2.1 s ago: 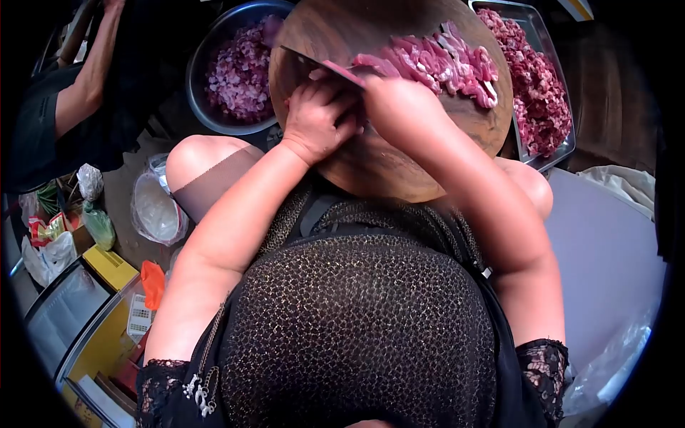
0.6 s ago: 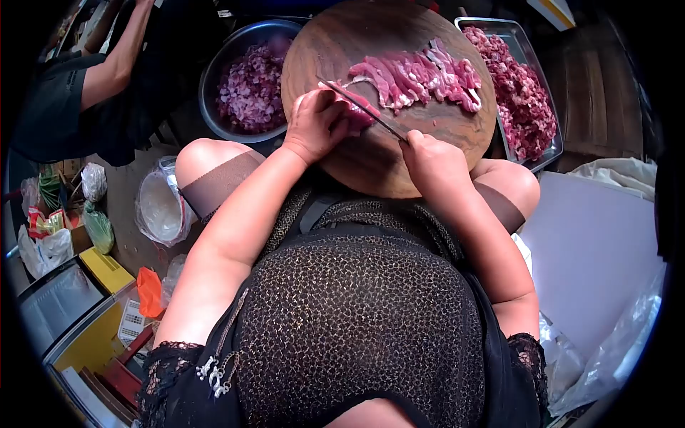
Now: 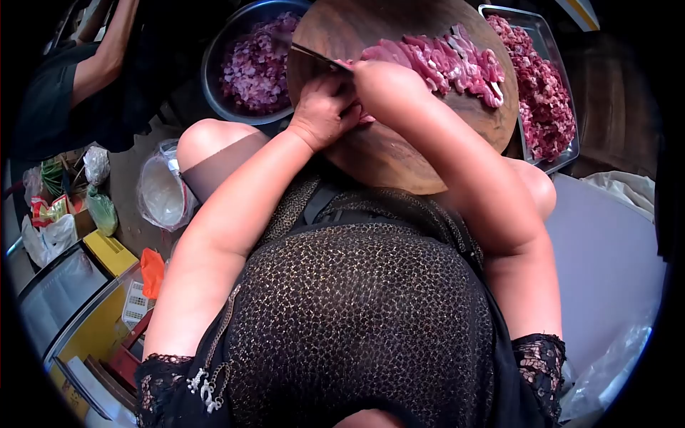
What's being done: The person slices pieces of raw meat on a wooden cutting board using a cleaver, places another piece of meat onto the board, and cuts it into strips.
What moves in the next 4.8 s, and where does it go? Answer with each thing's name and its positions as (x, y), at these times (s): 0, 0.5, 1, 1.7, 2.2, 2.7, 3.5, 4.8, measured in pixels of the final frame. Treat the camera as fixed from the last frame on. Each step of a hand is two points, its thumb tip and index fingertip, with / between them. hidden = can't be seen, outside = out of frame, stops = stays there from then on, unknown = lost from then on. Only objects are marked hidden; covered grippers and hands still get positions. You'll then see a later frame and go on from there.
cleaver: (324, 59) (437, 92) (369, 101) (343, 73) (323, 61) (417, 77) (426, 98) (435, 97)
chunk of raw meat: (355, 104) (363, 102) (357, 105) (362, 108) (368, 110) (368, 111) (366, 115) (390, 128)
left hand: (359, 112)/(361, 96) (356, 114)/(361, 98) (348, 113)/(351, 98) (356, 116)/(354, 102) (369, 120)/(361, 109) (365, 120)/(361, 107) (370, 104)/(357, 99) (384, 117)/(367, 99)
right hand: (367, 93)/(363, 84) (457, 139)/(464, 142) (418, 142)/(427, 144) (389, 101)/(399, 101) (366, 88)/(376, 84) (454, 112)/(460, 109) (456, 135)/(459, 128) (459, 137)/(460, 126)

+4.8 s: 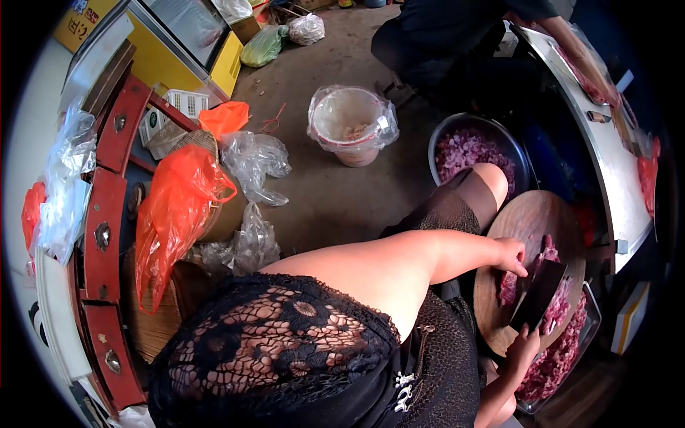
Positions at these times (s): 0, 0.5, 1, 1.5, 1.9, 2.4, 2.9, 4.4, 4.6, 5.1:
cleaver: (538, 295) (537, 295) (534, 300) (522, 292) (531, 268) (520, 297) (528, 296) (524, 289) (526, 285) (532, 252)
chunk of raw meat: (510, 285) (523, 295) (520, 286) (520, 279) (515, 282) (515, 287) (514, 286) (517, 280) stops
left hand: (516, 276)/(518, 260) (535, 289)/(538, 277) (512, 281)/(520, 281) (511, 285)/(520, 287) (509, 284)/(519, 284) (507, 285)/(515, 286) (507, 285)/(516, 286) (511, 267)/(519, 266) stops
right hand: (527, 324)/(529, 321) (528, 325)/(524, 328) (520, 339)/(522, 336) (513, 332)/(514, 338) (524, 305)/(523, 312) (513, 331)/(512, 338) (521, 328)/(519, 337) (516, 324)/(518, 334) (519, 322)/(519, 331) (525, 287)/(525, 289)

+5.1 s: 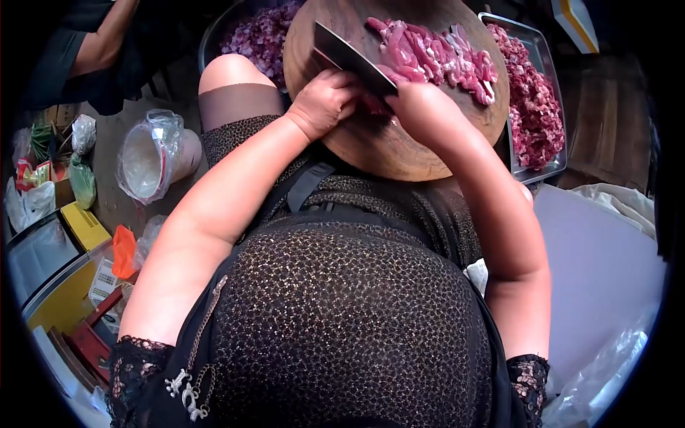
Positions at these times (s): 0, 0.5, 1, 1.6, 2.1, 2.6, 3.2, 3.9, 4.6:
cleaver: (354, 62) (427, 99) (391, 80) (441, 131) (397, 90) (373, 83) (390, 99) (385, 109) (360, 105)
chunk of raw meat: (370, 103) (362, 115) (319, 86) (336, 94) (329, 112) (343, 88) (316, 75) (357, 120) (381, 119)
left hand: (353, 102)/(362, 92) (351, 101)/(359, 87) (387, 111)/(388, 106) (384, 114)/(381, 108) (342, 92)/(344, 81) (341, 96)/(349, 91) (320, 71)/(310, 66) (343, 111)/(331, 98) (339, 102)/(341, 97)
right hand: (391, 100)/(397, 99) (446, 150)/(456, 156) (418, 116)/(428, 118) (466, 169)/(470, 175) (433, 150)/(439, 148) (414, 124)/(425, 127) (422, 145)/(432, 147) (413, 166)/(416, 165) (397, 159)/(401, 163)

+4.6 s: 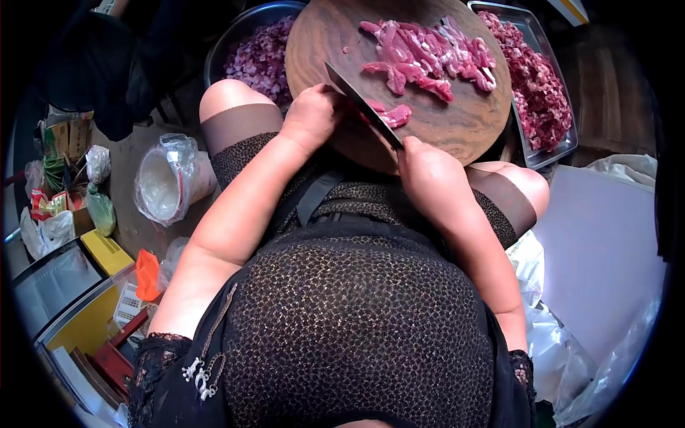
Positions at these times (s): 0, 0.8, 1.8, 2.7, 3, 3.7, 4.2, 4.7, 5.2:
cleaver: (364, 106) (438, 92) (461, 110) (483, 112) (480, 110) (435, 102) (437, 104) (431, 111) (436, 111)
chunk of raw meat: (383, 113) (395, 128) (415, 140) (415, 140) (415, 140) (415, 140) (415, 140) (393, 149) (405, 145)
small bundle of meat strips: (407, 78) (407, 78) (430, 80) (412, 128) (405, 126) (389, 122) (389, 125) (388, 127) (403, 132)
left hand: (345, 107)/(346, 102) (360, 107)/(365, 100) (401, 76)/(391, 73) (383, 107)/(382, 86) (429, 94)/(436, 81) (363, 111)/(350, 98) (367, 104)/(362, 84) (361, 123)/(353, 109) (387, 134)/(385, 111)
right hand: (407, 153)/(412, 157) (456, 150)/(455, 142) (473, 158)/(472, 160) (481, 156)/(476, 162) (480, 147)/(480, 161) (458, 161)/(458, 143) (460, 169)/(461, 152) (456, 170)/(455, 156) (460, 172)/(458, 158)

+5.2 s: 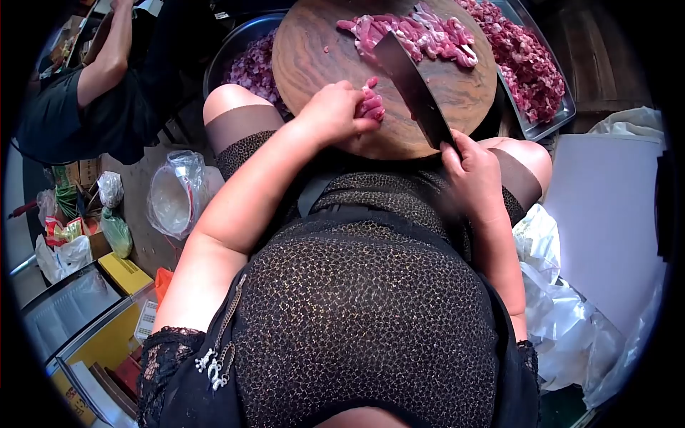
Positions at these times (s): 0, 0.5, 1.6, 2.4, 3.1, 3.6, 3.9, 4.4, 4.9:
cleaver: (413, 89) (383, 106) (401, 99) (319, 62) (316, 86) (344, 114) (315, 100) (400, 82) (380, 96)
small bundle of meat strips: (369, 103) (369, 108) (354, 111) (355, 116) (347, 107) (333, 123) (336, 122) (341, 121) (341, 120)
left hand: (374, 120)/(369, 100) (365, 121)/(374, 103) (352, 128)/(346, 98) (360, 125)/(359, 108) (348, 128)/(349, 116) (323, 130)/(326, 117) (327, 129)/(332, 119) (344, 117)/(338, 81) (342, 111)/(331, 102)
right hand: (447, 144)/(444, 131) (423, 155)/(424, 143) (438, 147)/(444, 152) (371, 96)/(372, 91) (359, 121)/(369, 120) (391, 150)/(403, 148) (362, 130)/(370, 130) (438, 120)/(447, 122) (423, 136)/(432, 139)

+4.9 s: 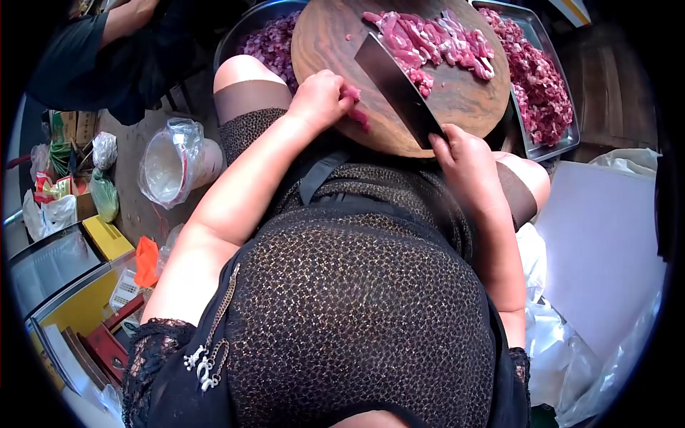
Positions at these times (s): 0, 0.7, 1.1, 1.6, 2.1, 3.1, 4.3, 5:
cleaver: (398, 90) (378, 98) (362, 61) (485, 86) (479, 82) (475, 80) (473, 77) (468, 76)
small bundle of meat strips: (354, 107) (357, 109) (409, 76) (423, 77) (380, 67) hidden hidden hidden
curved fatty meat strip: hidden hidden (398, 38) (398, 38) (398, 38) (412, 71) (373, 98) (373, 98)
handful of long meat strips: hidden hidden (407, 30) (407, 30) (407, 30) (407, 30) (399, 34) (359, 65)
left hand: (356, 99)/(346, 89) (354, 96)/(349, 88) (366, 120)/(367, 98) (432, 96)/(428, 68) (382, 76)/(385, 67) (396, 89)/(393, 81) (382, 41)/(387, 10) (363, 50)/(348, 39)
right hand: (435, 135)/(442, 140) (414, 139)/(425, 143) (398, 106)/(405, 109) (481, 127)/(475, 133) (480, 124)/(479, 134) (477, 126)/(478, 129) (478, 122)/(480, 128) (475, 120)/(477, 126)

